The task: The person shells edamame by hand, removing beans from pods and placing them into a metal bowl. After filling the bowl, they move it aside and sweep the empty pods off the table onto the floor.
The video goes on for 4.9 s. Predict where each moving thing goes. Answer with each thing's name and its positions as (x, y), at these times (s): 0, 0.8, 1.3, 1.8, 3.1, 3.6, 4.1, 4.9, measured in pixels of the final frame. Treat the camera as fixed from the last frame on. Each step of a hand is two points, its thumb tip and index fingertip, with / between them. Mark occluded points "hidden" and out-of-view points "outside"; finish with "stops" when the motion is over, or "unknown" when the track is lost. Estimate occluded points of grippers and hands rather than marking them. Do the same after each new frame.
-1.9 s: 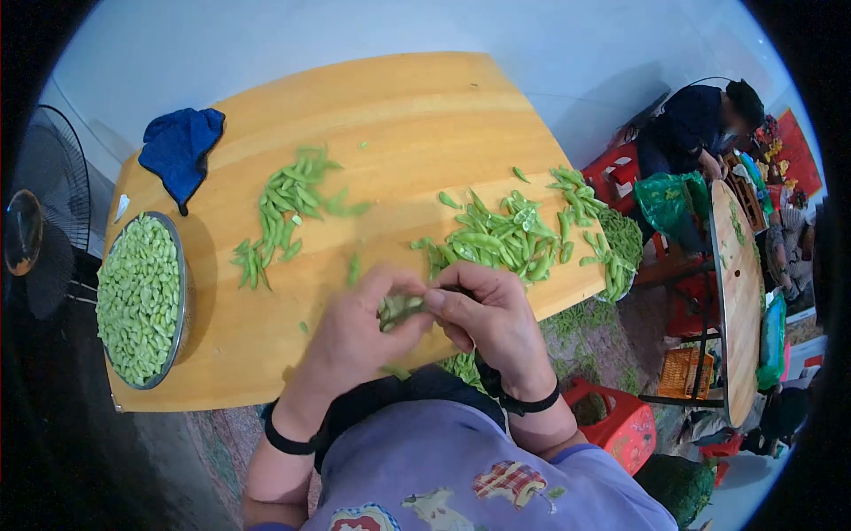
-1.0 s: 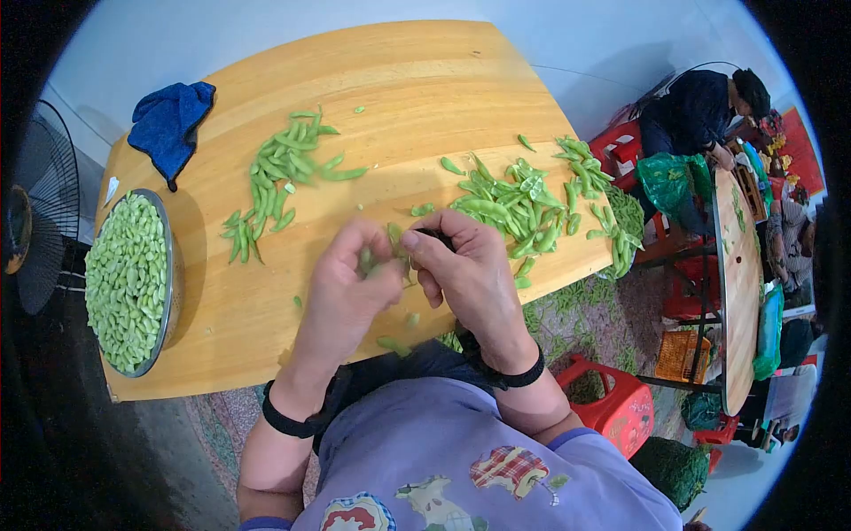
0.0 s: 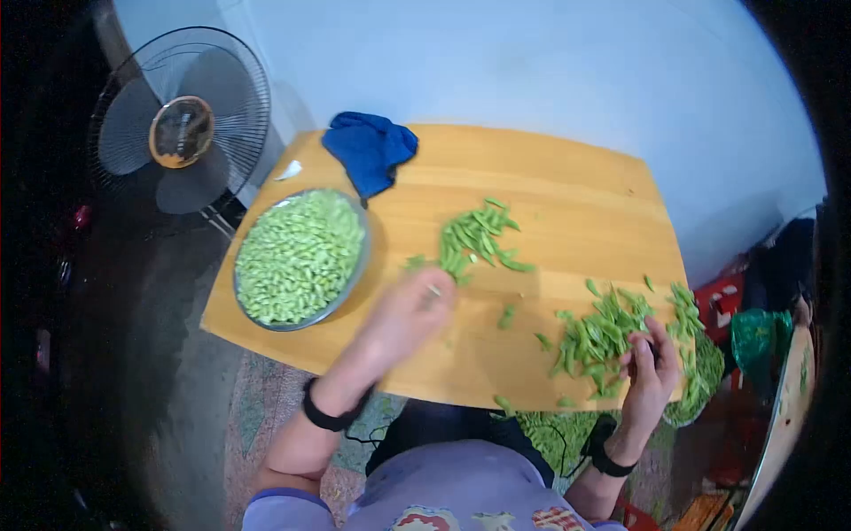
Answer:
small black shelling blade: (645, 340) (585, 342) (563, 344) (564, 353) (379, 490) hidden hidden hidden
left hand: (444, 301)/(447, 294) (279, 228)/(280, 224) (292, 244)/(295, 214) (248, 223)/(270, 184) outside/(362, 480) (285, 497)/(282, 497) unknown
right hand: (644, 343)/(649, 323) (572, 336)/(579, 313) (549, 341)/(548, 330) (551, 354)/(558, 347) (390, 519)/(361, 511) (310, 441)/(310, 441) unknown

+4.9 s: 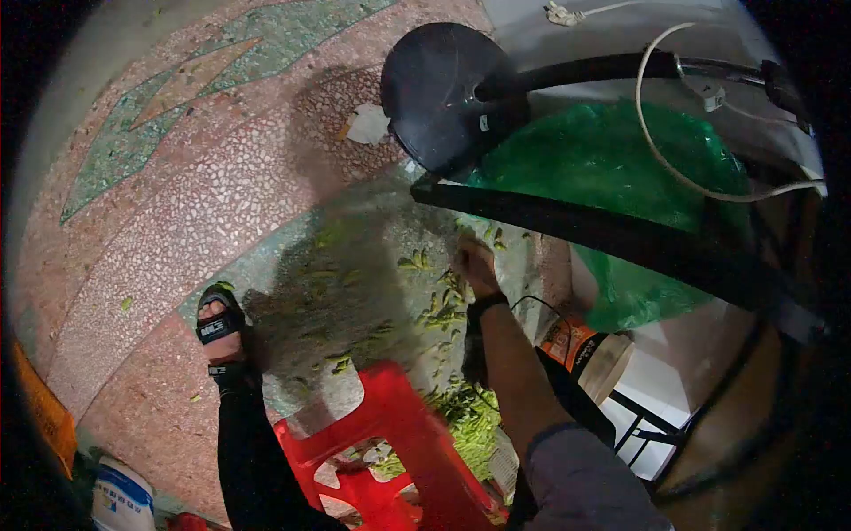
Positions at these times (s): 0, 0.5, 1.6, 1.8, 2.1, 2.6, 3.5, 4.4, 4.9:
green edamame pod: hidden hidden hidden hidden hidden hidden hidden (699, 503) (684, 529)
left hand: (333, 364)/(281, 289) (431, 198)/(369, 142) unknown

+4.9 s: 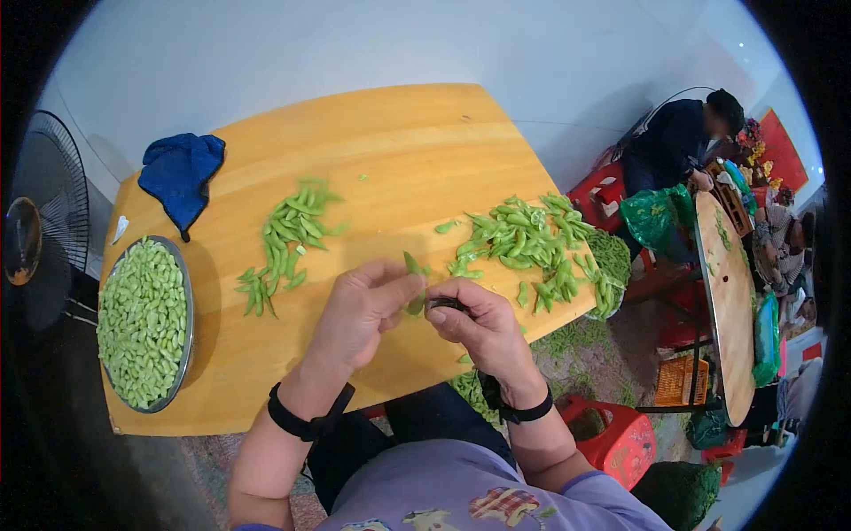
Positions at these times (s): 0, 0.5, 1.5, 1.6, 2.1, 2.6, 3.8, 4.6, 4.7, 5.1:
small black shelling blade: (445, 304) (442, 307) (466, 319) (471, 324) (479, 316) (461, 299) (443, 292) (459, 296) (456, 287) (429, 296)
green edamame pod: (415, 281) (413, 282) (435, 311) (448, 337) (433, 293) (428, 286) (421, 267) (422, 290) (424, 278) (402, 300)
left hand: (415, 276)/(411, 281) (418, 283)/(412, 290) (434, 306)/(429, 310) (432, 314)/(431, 318) (450, 314)/(443, 313) (424, 283)/(438, 281) (413, 272)/(425, 270) (409, 292)/(409, 285) (409, 297)/(412, 287) (368, 300)/(382, 287)
right hand: (434, 313)/(427, 298) (427, 316)/(421, 307) (456, 334)/(449, 325) (468, 336)/(457, 327) (458, 324)/(455, 317) (447, 302)/(442, 296) (445, 300)/(452, 272) (440, 299)/(443, 268) (435, 295)/(437, 276) (413, 302)/(417, 294)

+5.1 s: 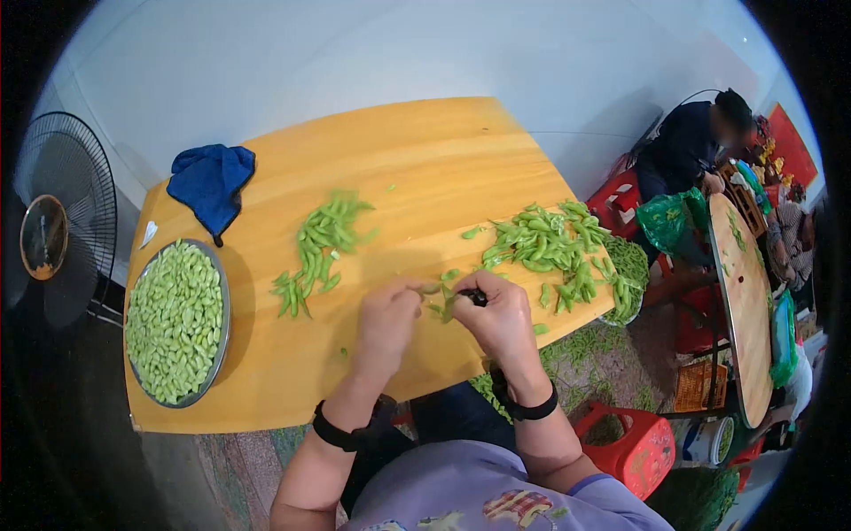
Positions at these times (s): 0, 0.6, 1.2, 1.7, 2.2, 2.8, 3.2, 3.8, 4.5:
small black shelling blade: (472, 296) (453, 306) (448, 312) (453, 295) (468, 321) hidden hidden (528, 284) (470, 318)
green edamame pod: (445, 301) (416, 335) (417, 334) (416, 295) (435, 309) (444, 312) (448, 311) hidden hidden
left hand: (412, 301)/(425, 289) (411, 317)/(413, 313) (405, 319)/(412, 314) (425, 317)/(412, 305) (446, 334)/(433, 333) (439, 343)/(427, 333) (452, 351)/(448, 337) (338, 230)/(331, 245) (347, 233)/(342, 233)
right hand: (458, 302)/(460, 295) (432, 317)/(431, 308) (427, 323)/(428, 316) (428, 296)/(433, 296) (439, 320)/(442, 322) (450, 321)/(452, 330) (460, 319)/(465, 335) (513, 274)/(516, 277) (455, 325)/(461, 318)

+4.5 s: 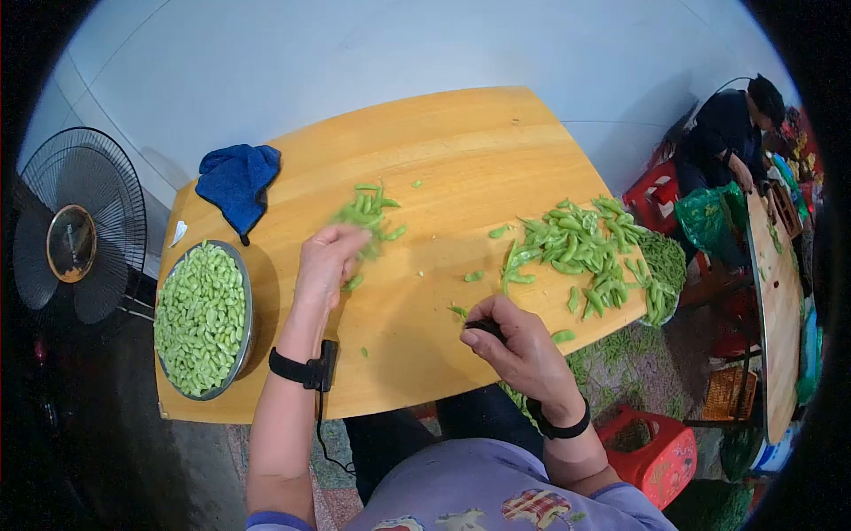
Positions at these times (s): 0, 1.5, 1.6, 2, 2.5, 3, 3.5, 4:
small black shelling blade: (484, 328) (498, 362) (498, 356) (502, 335) (481, 342) (474, 330) (505, 309) hidden
plump green edamame pod: hidden (470, 371) (470, 361) (469, 337) (459, 320) (455, 303) (475, 302) (480, 310)
left hand: (365, 235)/(360, 234) (464, 336)/(461, 350) (465, 332)/(464, 346) (468, 323)/(474, 325) (450, 313)/(465, 311) (451, 315)/(461, 310) (449, 327)/(458, 326) (448, 310)/(456, 316)
right hand: (466, 336)/(475, 328) (486, 377)/(481, 370) (483, 371)/(479, 365) (481, 343)/(480, 336) (471, 339)/(472, 328) (467, 326)/(470, 314) (492, 312)/(490, 308) (507, 311)/(496, 308)

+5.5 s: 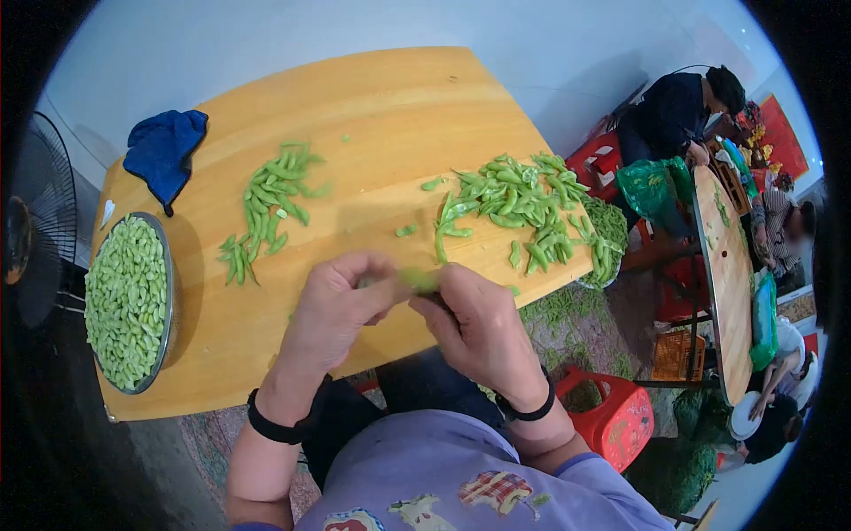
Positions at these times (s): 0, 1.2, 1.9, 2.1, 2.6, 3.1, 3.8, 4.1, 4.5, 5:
small black shelling blade: (433, 301) (453, 297) (444, 279) (443, 276) (441, 285) (413, 249) (394, 323) (395, 326) (424, 297) (461, 259)
plump green edamame pod: (419, 280) (379, 279) (365, 288) (371, 288) (409, 266) (376, 250) (360, 289) (352, 308) (410, 255) hidden
left hand: (402, 276)/(400, 279) (418, 285)/(413, 289) (409, 290)/(406, 278) (408, 288)/(404, 276) (397, 271)/(401, 262) (370, 245)/(371, 245) (374, 291)/(373, 291) (335, 304)/(339, 300) (348, 300)/(349, 299) (285, 193)/(290, 199)
right hand: (417, 301)/(427, 283) (430, 299)/(428, 294) (427, 282)/(424, 280) (428, 276)/(422, 275) (418, 286)/(419, 275) (389, 265)/(397, 239) (393, 318)/(398, 323) (376, 341)/(372, 340) (431, 267)/(437, 254) (445, 258)/(447, 263)

